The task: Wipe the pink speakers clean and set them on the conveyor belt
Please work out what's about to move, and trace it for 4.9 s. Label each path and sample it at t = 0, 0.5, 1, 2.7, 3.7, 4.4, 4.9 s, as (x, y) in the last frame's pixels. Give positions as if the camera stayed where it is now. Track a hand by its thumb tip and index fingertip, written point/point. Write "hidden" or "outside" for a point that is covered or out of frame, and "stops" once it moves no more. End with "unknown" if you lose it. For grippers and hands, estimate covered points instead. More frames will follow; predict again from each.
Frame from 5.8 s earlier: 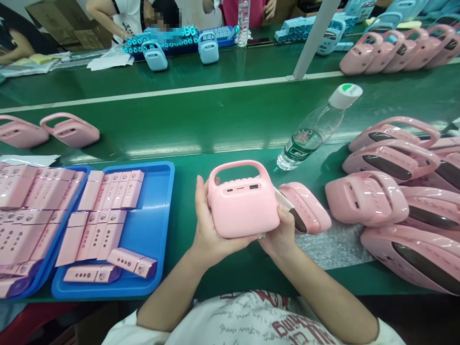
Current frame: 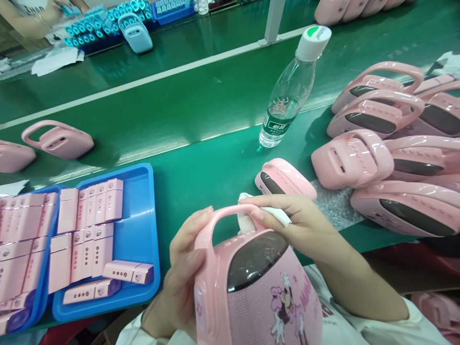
pink speaker with handle: (255, 287) (252, 296) (244, 311) (259, 232) (256, 180) (226, 167) (227, 161)
white wiping cloth: (262, 213) (266, 220) (265, 236) (303, 192) (256, 202) (318, 165) (327, 160)
right hand: (249, 211)/(233, 202) (253, 216)/(233, 211) (247, 230)/(228, 231) (281, 193)/(263, 177) (258, 234)/(228, 236) (354, 134)/(330, 127) (352, 140)/(344, 132)

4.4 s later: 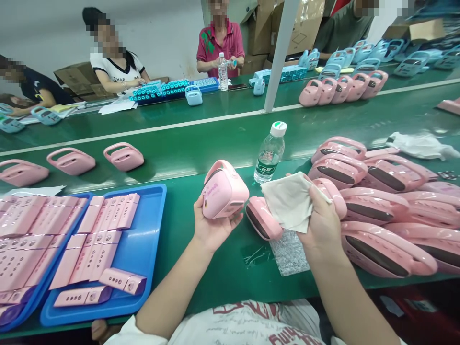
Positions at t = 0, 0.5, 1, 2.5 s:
pink speaker with handle: (224, 191) (225, 188) hidden (243, 177)
white wiping cloth: (290, 199) (296, 197) (235, 217) (268, 134)
right hand: (307, 181)/(297, 175) (308, 185)/(307, 179) (243, 225)/(226, 216) (267, 136)/(262, 128)

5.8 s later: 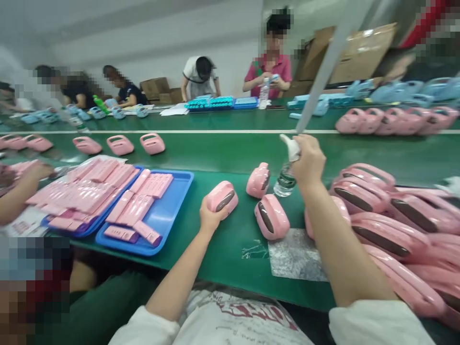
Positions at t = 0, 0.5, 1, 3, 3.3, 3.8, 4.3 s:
pink speaker with handle: (222, 199) (223, 199) (221, 199) (256, 199) (257, 200) (272, 226) (279, 222)
white wiping cloth: (290, 148) (401, 114) (409, 121) (310, 208) (314, 214) (287, 191) (308, 190)
clear water bottle with green label: (287, 176) (308, 139) (313, 138) (302, 162) stops
left hand: (229, 207)/(215, 196) (231, 208)/(210, 192) (231, 208)/(218, 197) (258, 216)/(254, 188) (255, 215)/(258, 190) (261, 224)/(277, 216) (263, 205)/(284, 211)
right hand: (294, 148)/(289, 140) (388, 117)/(392, 115) (395, 120)/(396, 120) (309, 220)/(297, 197) (311, 225)/(310, 209) (303, 180)/(289, 187) (317, 182)/(304, 189)

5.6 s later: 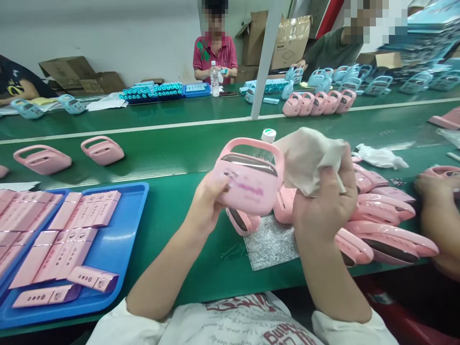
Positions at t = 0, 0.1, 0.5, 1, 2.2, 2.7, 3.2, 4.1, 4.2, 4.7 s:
pink speaker with handle: (249, 179) (234, 167) (235, 162) (227, 173) (196, 146) (203, 144) stops
white wiping cloth: (309, 159) (307, 159) (217, 188) (243, 158) hidden hidden (282, 188) (270, 195) (277, 185) (250, 195)
pink toy microphone: (107, 209) (107, 209) (107, 209) (107, 209) (107, 209) (123, 198) (140, 186) (215, 205) (216, 206) (221, 217)
left hand: (228, 176)/(229, 170) (210, 161)/(228, 167) (235, 176)/(242, 177) (208, 170)/(228, 173) (197, 148)/(190, 147) unknown
right hand: (326, 167)/(343, 143) (327, 168)/(332, 143) (231, 207)/(205, 202) (237, 186)/(233, 152) unknown

